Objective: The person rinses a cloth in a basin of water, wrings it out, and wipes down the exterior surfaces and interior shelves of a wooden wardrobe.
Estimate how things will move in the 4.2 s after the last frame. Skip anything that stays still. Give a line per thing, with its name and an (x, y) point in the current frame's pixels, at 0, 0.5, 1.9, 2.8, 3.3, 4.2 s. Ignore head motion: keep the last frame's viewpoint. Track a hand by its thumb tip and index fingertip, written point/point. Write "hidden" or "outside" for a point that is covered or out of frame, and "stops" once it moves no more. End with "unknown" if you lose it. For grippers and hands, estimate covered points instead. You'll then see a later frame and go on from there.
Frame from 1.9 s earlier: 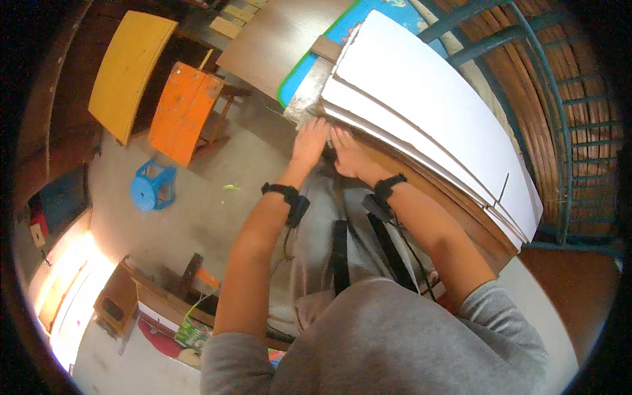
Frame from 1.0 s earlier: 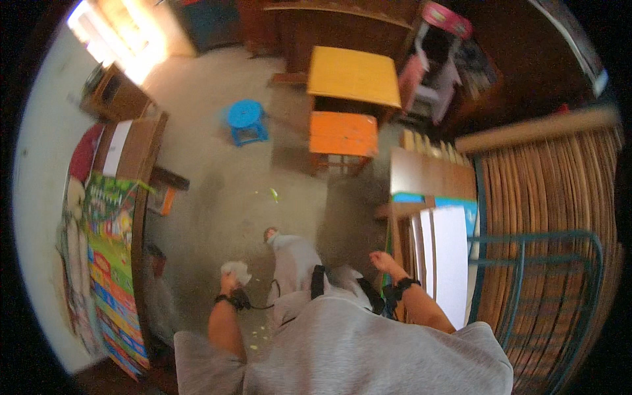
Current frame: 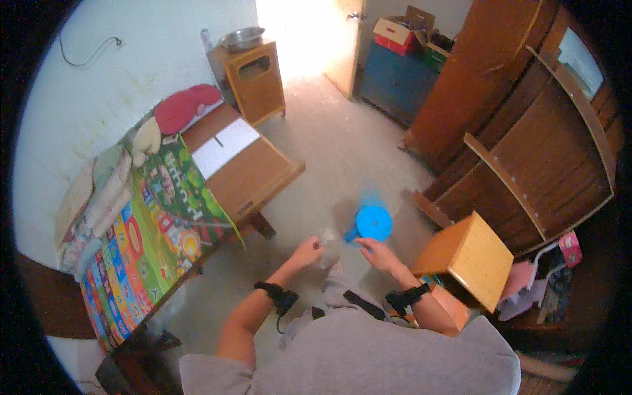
grey cleaning cloth: (327, 247) (333, 142) (266, 30) (244, 53) (242, 44) (244, 55)
left hand: (326, 248)/(321, 243) (333, 140)/(328, 136) (249, 33)/(247, 36) (243, 55)/(237, 56) (236, 41)/(240, 46) (239, 62)/(239, 59)
right hand: (360, 249)/(357, 236) (338, 138)/(337, 141) (283, 18)/(281, 24) (258, 54)/(245, 55) (238, 38)/(238, 44) (252, 51)/(245, 53)

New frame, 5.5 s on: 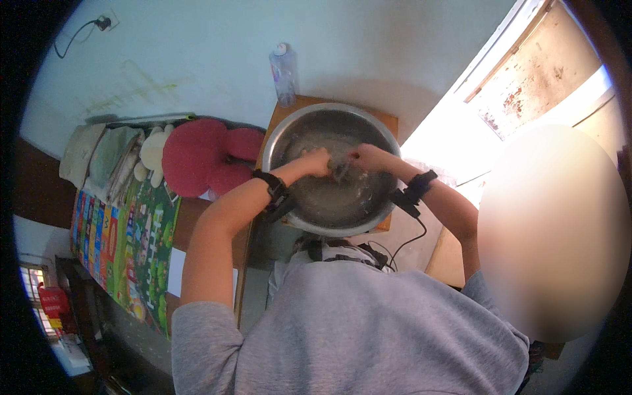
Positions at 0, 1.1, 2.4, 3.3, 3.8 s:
left hand: (326, 175)/(329, 164) (330, 164)/(320, 153) (335, 179)/(326, 168) (347, 178)/(346, 173) (340, 152)/(342, 148)
right hand: (353, 171)/(345, 161) (343, 165)/(344, 153) (347, 185)/(347, 167) (346, 169)/(338, 147) (333, 166)/(339, 171)

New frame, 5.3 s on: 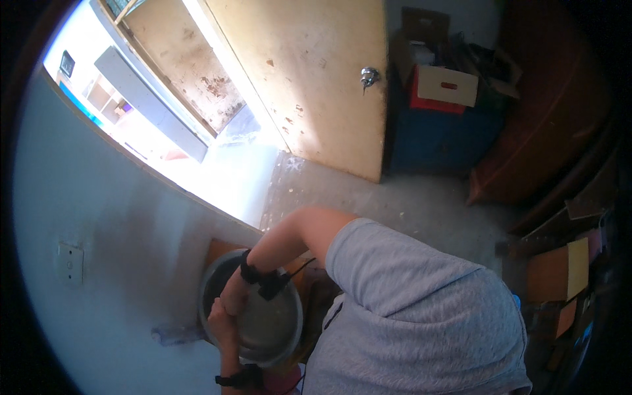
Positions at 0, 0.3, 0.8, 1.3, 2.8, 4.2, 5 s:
grey cleaning cloth: hidden hidden hidden (232, 309) (460, 151) (571, 165) (604, 125)
left hand: (230, 304)/(224, 305) (232, 309)/(229, 305) (222, 312)/(245, 298) (232, 306)/(230, 308) (431, 144)/(429, 142) (568, 156)/(568, 150) (579, 104)/(577, 88)
right hand: (239, 311)/(241, 313) (240, 317)/(245, 319) (232, 304)/(220, 302) (248, 314)/(252, 310) (486, 154)/(484, 151) (583, 168)/(585, 164) (604, 128)/(603, 122)

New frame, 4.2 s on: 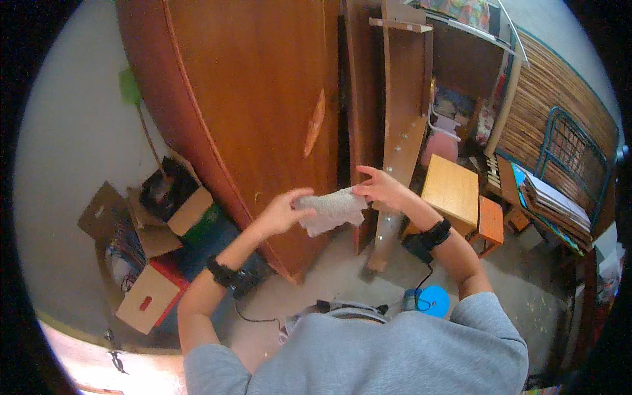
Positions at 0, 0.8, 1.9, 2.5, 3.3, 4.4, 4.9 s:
grey cleaning cloth: (332, 209) (342, 74) outside outside (206, 115) (292, 206) (300, 213)
left hand: (314, 213)/(311, 194) (259, 127)/(232, 111) (212, 128)/(187, 127) (212, 133)/(189, 131) (227, 148)/(204, 139) (256, 186)/(248, 179) (287, 202)/(278, 194)
right hand: (353, 190)/(353, 169) (343, 80)/(337, 71) outside outside (222, 133)/(193, 129) (287, 178)/(280, 188) (290, 195)/(289, 206)

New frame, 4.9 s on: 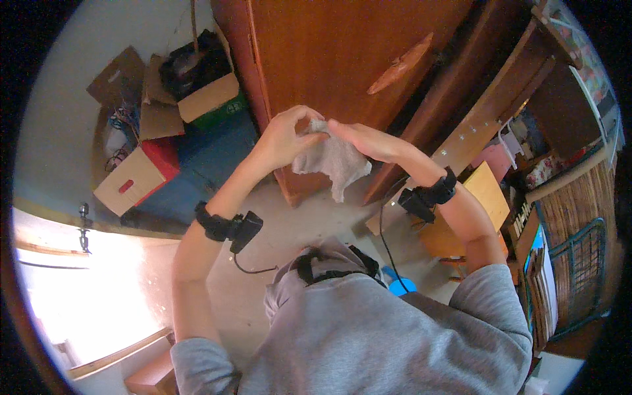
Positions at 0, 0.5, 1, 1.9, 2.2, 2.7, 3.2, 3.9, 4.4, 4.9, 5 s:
grey cleaning cloth: (332, 158) (347, 106) outside hidden hidden hidden hidden hidden (301, 60) outside outside
left hand: (322, 138)/(317, 122) (335, 122)/(330, 115) (212, 69)/(220, 64) (281, 97)/(285, 86) (276, 117)/(293, 106) (278, 123)/(292, 110) (267, 129)/(276, 121) (245, 146)/(239, 142) (232, 64)/(210, 48) (286, 3)/outside (281, 3)/outside
right hand: (330, 132)/(322, 141) (378, 105)/(375, 96) outside outside outside outside outside outside (296, 82)/(279, 61) outside outside

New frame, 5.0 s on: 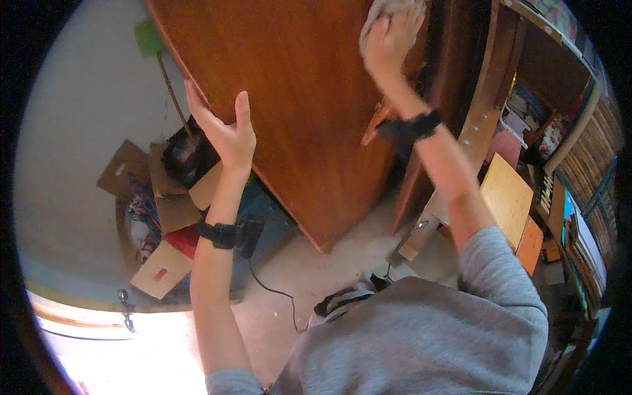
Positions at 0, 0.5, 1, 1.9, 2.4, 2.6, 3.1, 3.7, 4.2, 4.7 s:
grey cleaning cloth: (390, 18) (376, 49) (413, 59) (400, 104) (310, 190) (332, 117) (304, 178) (328, 207) (386, 72) (368, 145)
left hand: (244, 93)/(191, 85) (244, 95)/(193, 85) (246, 89)/(194, 83) (232, 93)/(184, 92) (234, 92)/(187, 89) (233, 93)/(186, 91) (242, 87)/(188, 75) (237, 91)/(183, 82) (243, 84)/(190, 73) (232, 96)/(177, 88)
right hand: (377, 30)/(400, 8) (363, 69)/(371, 45) (396, 70)/(398, 55) (375, 127)/(377, 112) (316, 191)/(301, 186) (330, 146)/(326, 130) (316, 187)/(295, 179) (327, 217)/(312, 216) (392, 89)/(385, 81) (373, 145)/(365, 141)

